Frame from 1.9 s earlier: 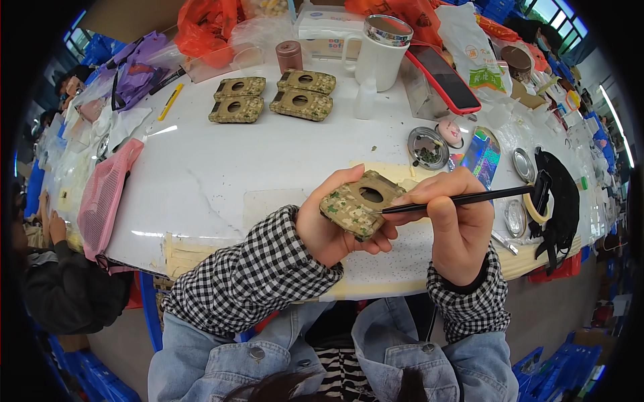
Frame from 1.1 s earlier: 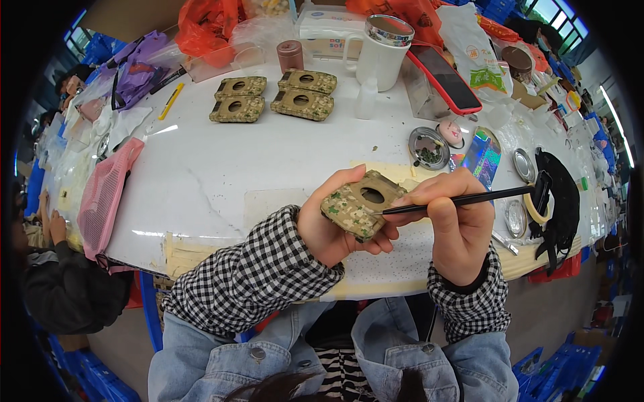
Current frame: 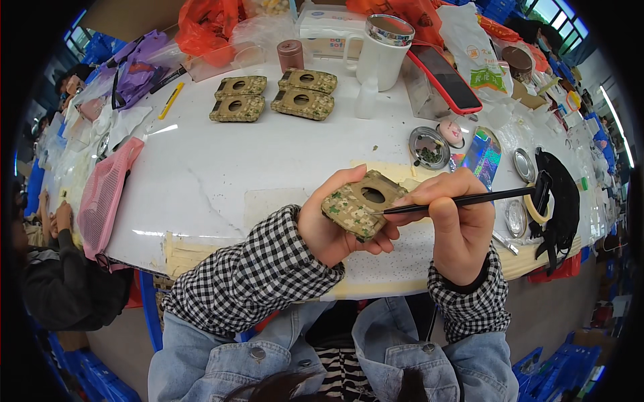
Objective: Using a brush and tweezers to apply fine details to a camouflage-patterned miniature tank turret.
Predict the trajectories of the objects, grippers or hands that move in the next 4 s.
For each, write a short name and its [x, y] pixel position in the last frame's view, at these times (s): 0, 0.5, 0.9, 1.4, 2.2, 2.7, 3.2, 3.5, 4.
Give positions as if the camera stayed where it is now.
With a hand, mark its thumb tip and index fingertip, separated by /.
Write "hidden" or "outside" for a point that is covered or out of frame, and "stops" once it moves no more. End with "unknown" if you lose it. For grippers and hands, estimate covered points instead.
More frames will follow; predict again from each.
camouflage miniature tank hull: [364, 205] [363, 205] [363, 205] [364, 205] [364, 205] [364, 206] [364, 205] [364, 205] [346, 169]
black tweezers: [456, 201] [456, 202] [455, 202] [455, 201] [455, 201] [454, 202] [455, 200] [453, 200] [505, 176]
right hand: [438, 202]/[424, 196] [436, 205]/[423, 197] [437, 203]/[422, 198] [440, 201]/[426, 197] [442, 202]/[424, 197] [438, 203]/[424, 200] [438, 201]/[423, 199] [442, 201]/[425, 197] [524, 179]/[491, 157]

